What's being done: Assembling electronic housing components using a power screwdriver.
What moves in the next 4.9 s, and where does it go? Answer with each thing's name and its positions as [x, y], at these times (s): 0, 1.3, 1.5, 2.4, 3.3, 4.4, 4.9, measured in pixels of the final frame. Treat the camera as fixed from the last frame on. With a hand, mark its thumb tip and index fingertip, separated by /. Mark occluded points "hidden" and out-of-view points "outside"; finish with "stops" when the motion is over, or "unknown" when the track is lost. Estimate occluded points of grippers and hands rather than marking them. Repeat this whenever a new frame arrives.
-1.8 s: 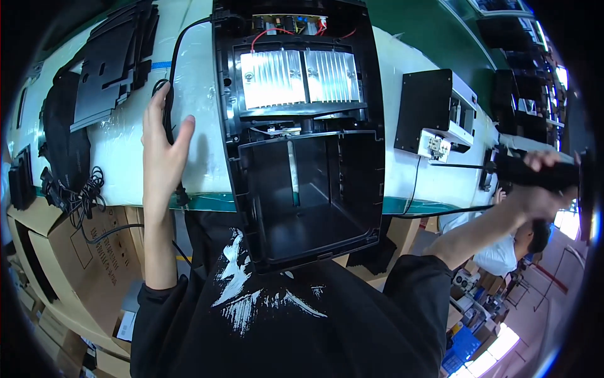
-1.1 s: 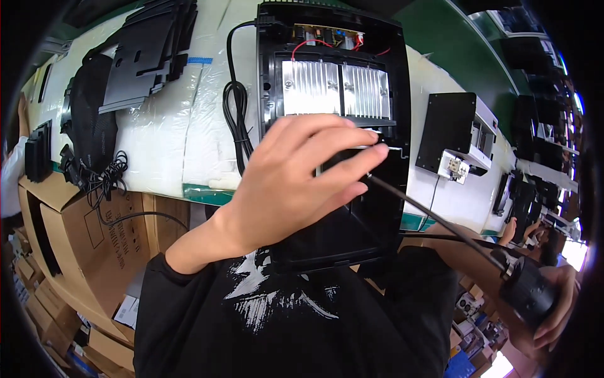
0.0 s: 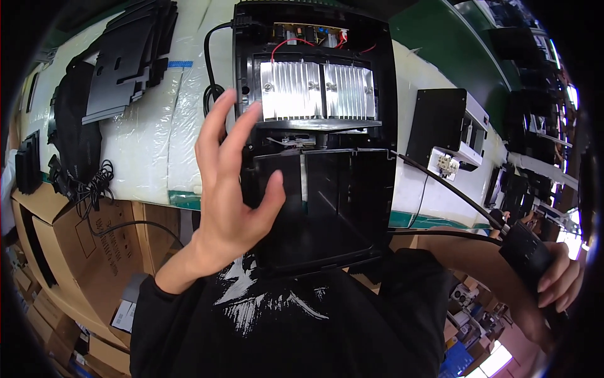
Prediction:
black power screwdriver: [535, 266] [478, 194] [454, 184] [467, 186] [512, 284] [538, 204] [560, 230]
black plastic housing with heatsinks: [316, 144] [313, 139] [300, 140] [314, 133] [317, 133] [313, 131] [318, 147]
left hand: [268, 175]/[264, 111] [228, 193]/[229, 187] [224, 197]/[222, 191] [237, 180]/[243, 179] [235, 188]/[236, 164] [237, 188]/[226, 107] [255, 196]/[255, 121]
right hand: [529, 357]/[555, 317] [513, 240]/[516, 240] [487, 230]/[493, 223] [497, 252]/[520, 186] [504, 340]/[539, 297] [573, 225]/[569, 183] unknown

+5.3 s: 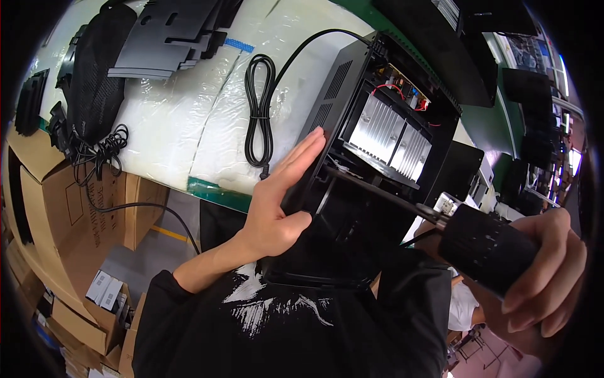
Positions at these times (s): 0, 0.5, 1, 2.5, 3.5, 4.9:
black power screwdriver: [500, 257] [463, 253] [460, 248] [425, 242] [499, 285] [517, 244]
black plastic housing with heatsinks: [366, 180] [368, 180] [368, 181] [366, 175] [368, 184] [393, 141]
left hand: [299, 212]/[325, 141] [299, 215]/[321, 141] [299, 213]/[325, 142] [303, 210]/[326, 142] [298, 208]/[328, 167] [315, 161]/[339, 133]
right hand: [542, 320]/[540, 317] [449, 315]/[497, 312] [444, 311]/[489, 305] [449, 299]/[409, 266] [502, 356]/[516, 334] [541, 264]/[541, 233]

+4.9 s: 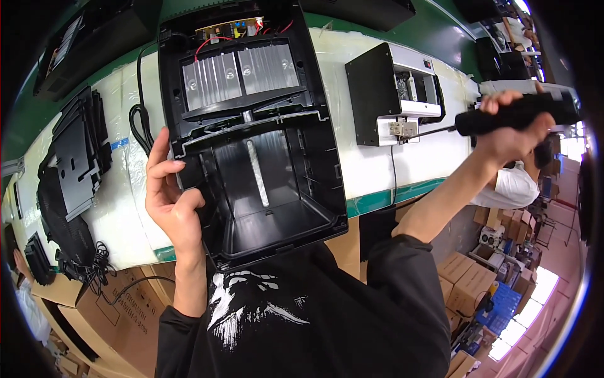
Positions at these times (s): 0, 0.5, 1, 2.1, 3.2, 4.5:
black power screwdriver: [505, 115] [509, 165] [501, 117] [497, 301] [423, 274] [421, 266]
right hand: [552, 123]/[526, 81] [552, 173]/[537, 157] [549, 131]/[522, 82] [519, 346]/[540, 337] [436, 298]/[421, 293] [448, 349]/[501, 249]

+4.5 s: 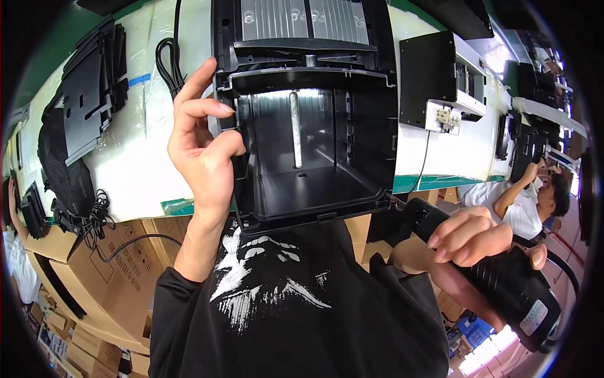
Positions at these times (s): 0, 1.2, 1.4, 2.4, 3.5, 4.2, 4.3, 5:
black power screwdriver: [472, 257] [537, 162] [543, 126] [522, 298] [371, 336] [305, 341] [266, 347] [267, 347]
black plastic housing with heatsinks: [307, 80] [307, 73] [307, 73] [299, 90] [295, 94] [290, 94] [287, 91] [284, 95]
left hand: [230, 135]/[227, 114] [226, 137]/[219, 113] [226, 136]/[219, 112] [247, 129]/[250, 119] [251, 127]/[255, 113] stops
right hand: [478, 344]/[545, 253] [574, 202]/[556, 148] unknown

